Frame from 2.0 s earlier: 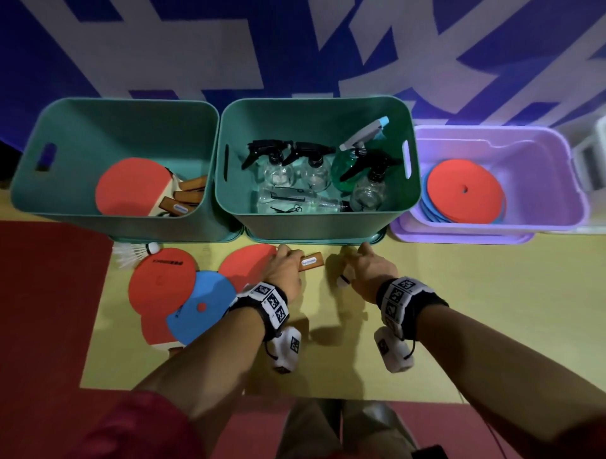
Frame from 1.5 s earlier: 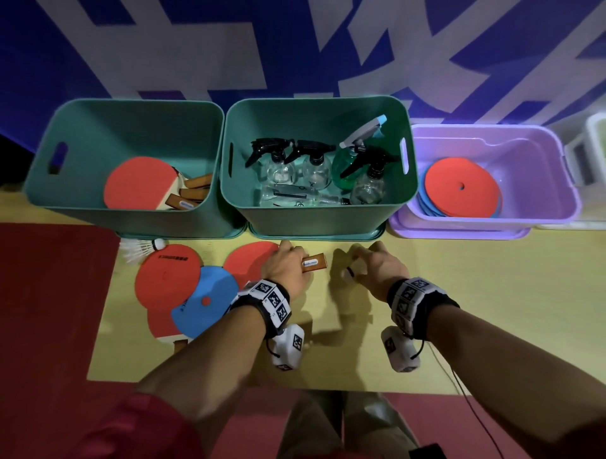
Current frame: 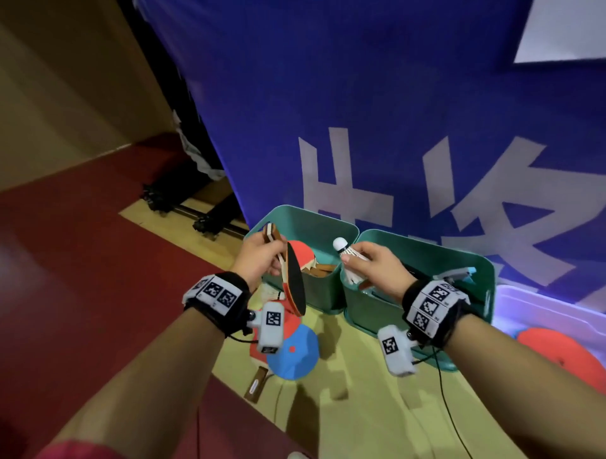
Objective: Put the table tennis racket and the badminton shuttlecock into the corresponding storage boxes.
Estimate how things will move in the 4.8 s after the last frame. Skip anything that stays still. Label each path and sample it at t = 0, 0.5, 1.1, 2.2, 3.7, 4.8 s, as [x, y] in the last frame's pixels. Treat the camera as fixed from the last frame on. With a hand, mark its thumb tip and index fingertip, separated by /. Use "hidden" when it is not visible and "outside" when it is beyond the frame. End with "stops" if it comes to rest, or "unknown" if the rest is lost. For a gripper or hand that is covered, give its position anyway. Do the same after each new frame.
red and black table tennis racket: [291, 274] [288, 226] [303, 243] [294, 246] [299, 254] [299, 254]
white feather shuttlecock: [349, 258] [330, 224] [337, 223] [347, 231] outside outside
left hand: [282, 247]/[286, 244] [278, 201]/[270, 195] [314, 230]/[319, 222] [321, 252]/[326, 248] outside outside
right hand: [342, 256]/[344, 258] [325, 218]/[326, 220] [333, 217]/[336, 219] [343, 226]/[345, 228] outside outside

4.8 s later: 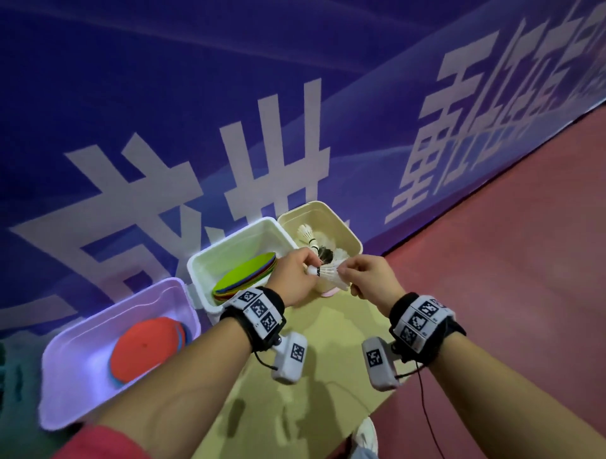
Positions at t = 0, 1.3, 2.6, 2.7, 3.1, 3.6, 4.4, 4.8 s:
white feather shuttlecock: [329, 273] [312, 234] hidden hidden hidden hidden hidden hidden
left hand: [315, 278]/[319, 269] [273, 267]/[276, 257] outside outside outside outside outside outside
right hand: [342, 272]/[342, 276] [310, 240]/[303, 231] outside outside outside outside outside outside

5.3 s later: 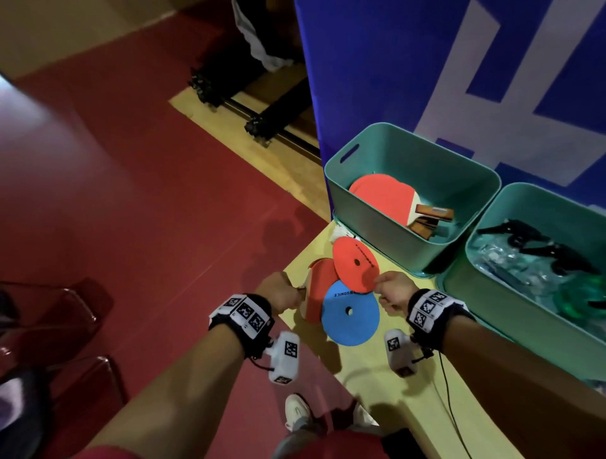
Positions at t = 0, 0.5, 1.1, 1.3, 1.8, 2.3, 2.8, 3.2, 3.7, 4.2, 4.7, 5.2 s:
red and black table tennis racket: [317, 289] [310, 292] [311, 293] [309, 295] [303, 300] [299, 309] [299, 308] [320, 301] [365, 248] [395, 176] [402, 196] [398, 211]
red and blue flat discs: [353, 287] [351, 287] [359, 306] [355, 309] [354, 314] [349, 322] [353, 311] [384, 290] [445, 245] [481, 214] [493, 208] [487, 209]
left hand: [295, 304]/[292, 300] [294, 307]/[288, 307] [291, 309]/[289, 312] [290, 311]/[286, 318] [286, 326]/[282, 329] [275, 330]/[273, 332] [280, 317]/[274, 321] [305, 294]/[299, 279] [373, 184]/[357, 191] [410, 144]/[410, 127] [429, 163]/[443, 150] [411, 194]/[428, 189]
right hand: [379, 291]/[374, 286] [369, 281]/[369, 282] [387, 313]/[387, 303] [379, 309]/[380, 303] [376, 319]/[379, 315] [364, 336]/[363, 341] [369, 331]/[368, 325] [399, 293]/[388, 263] [491, 251]/[484, 216] [534, 206]/[538, 171] [534, 191]/[541, 161] [520, 191]/[528, 165]

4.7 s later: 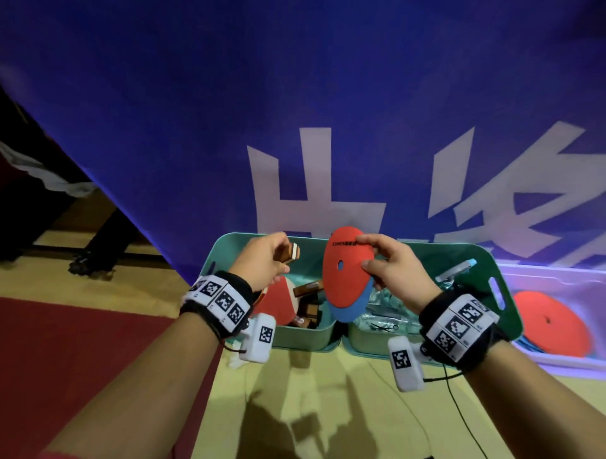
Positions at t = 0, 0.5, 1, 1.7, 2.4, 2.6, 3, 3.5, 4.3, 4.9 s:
red and black table tennis racket: [278, 295] [281, 302] [262, 284] [262, 293] stops
red and blue flat discs: [347, 273] [344, 272] [345, 276] [363, 275] [560, 306] [603, 325] [592, 334] [560, 318] [552, 321] [549, 318]
left hand: [285, 266]/[289, 254] [285, 290]/[296, 279] [297, 304]/[303, 291] [326, 284]/[326, 269] [551, 317]/[542, 301] [605, 335]/[599, 315] [605, 335]/[589, 317] [573, 334]/[569, 319] [581, 343]/[577, 330] [531, 321]/[557, 319]
right hand: [365, 262]/[357, 240] [357, 261]/[350, 240] [357, 265]/[350, 244] [387, 269]/[380, 246] outside outside outside outside outside/[595, 325] [563, 321]/[551, 307]

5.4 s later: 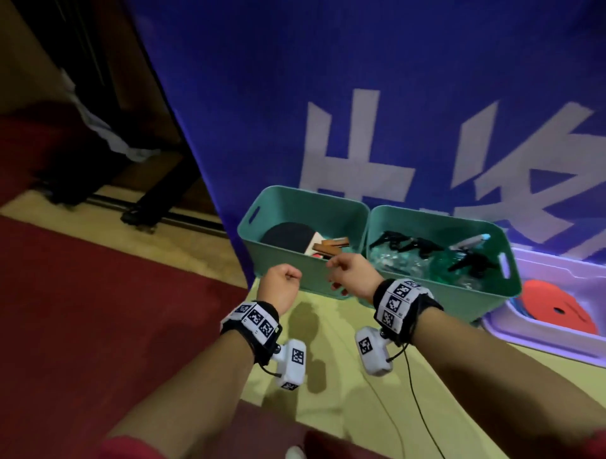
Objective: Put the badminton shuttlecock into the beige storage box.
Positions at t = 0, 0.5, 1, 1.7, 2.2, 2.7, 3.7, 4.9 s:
white feather shuttlecock: [272, 287] [272, 287] [272, 288] [355, 305] outside outside outside outside
left hand: [295, 280]/[303, 279] [233, 316]/[240, 311] [229, 317]/[238, 314] [312, 312]/[320, 308] outside outside outside outside
right hand: [336, 274]/[328, 270] [281, 298]/[284, 285] [279, 293]/[280, 287] [362, 319]/[367, 313] outside outside outside outside

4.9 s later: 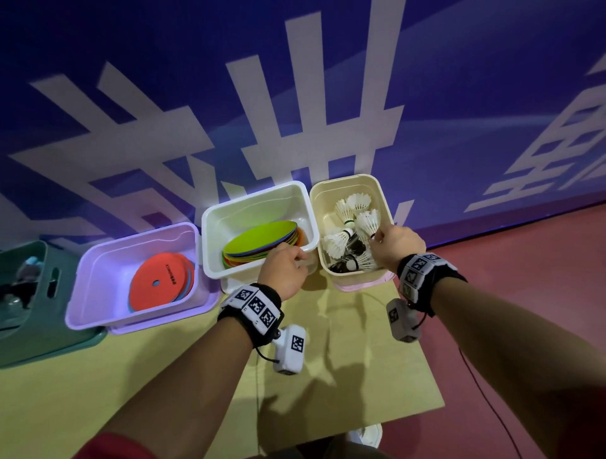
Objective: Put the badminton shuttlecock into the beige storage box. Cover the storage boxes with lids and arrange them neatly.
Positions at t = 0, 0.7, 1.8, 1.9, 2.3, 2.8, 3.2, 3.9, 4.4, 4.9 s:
white feather shuttlecock: [369, 225] [409, 308] stops
beige storage box: [352, 230] [352, 230] [350, 228] [350, 229] [361, 257] [364, 288] [367, 300] [363, 291] [366, 302] [363, 305]
left hand: [301, 266]/[306, 258] [292, 276]/[300, 270] [335, 267]/[333, 261] [334, 269]/[333, 263] [341, 302]/[342, 291] [340, 341]/[338, 328] [335, 344]/[333, 348] [332, 274]/[319, 254] [332, 281]/[319, 259] [329, 318]/[319, 275]
right hand: [377, 238]/[380, 242] [381, 269]/[380, 269] [394, 243]/[394, 233] [394, 243]/[395, 233] [408, 276]/[410, 262] [412, 314]/[421, 305] [412, 326]/[428, 321] [409, 299]/[415, 293] [414, 315]/[414, 310] [401, 269]/[401, 274]

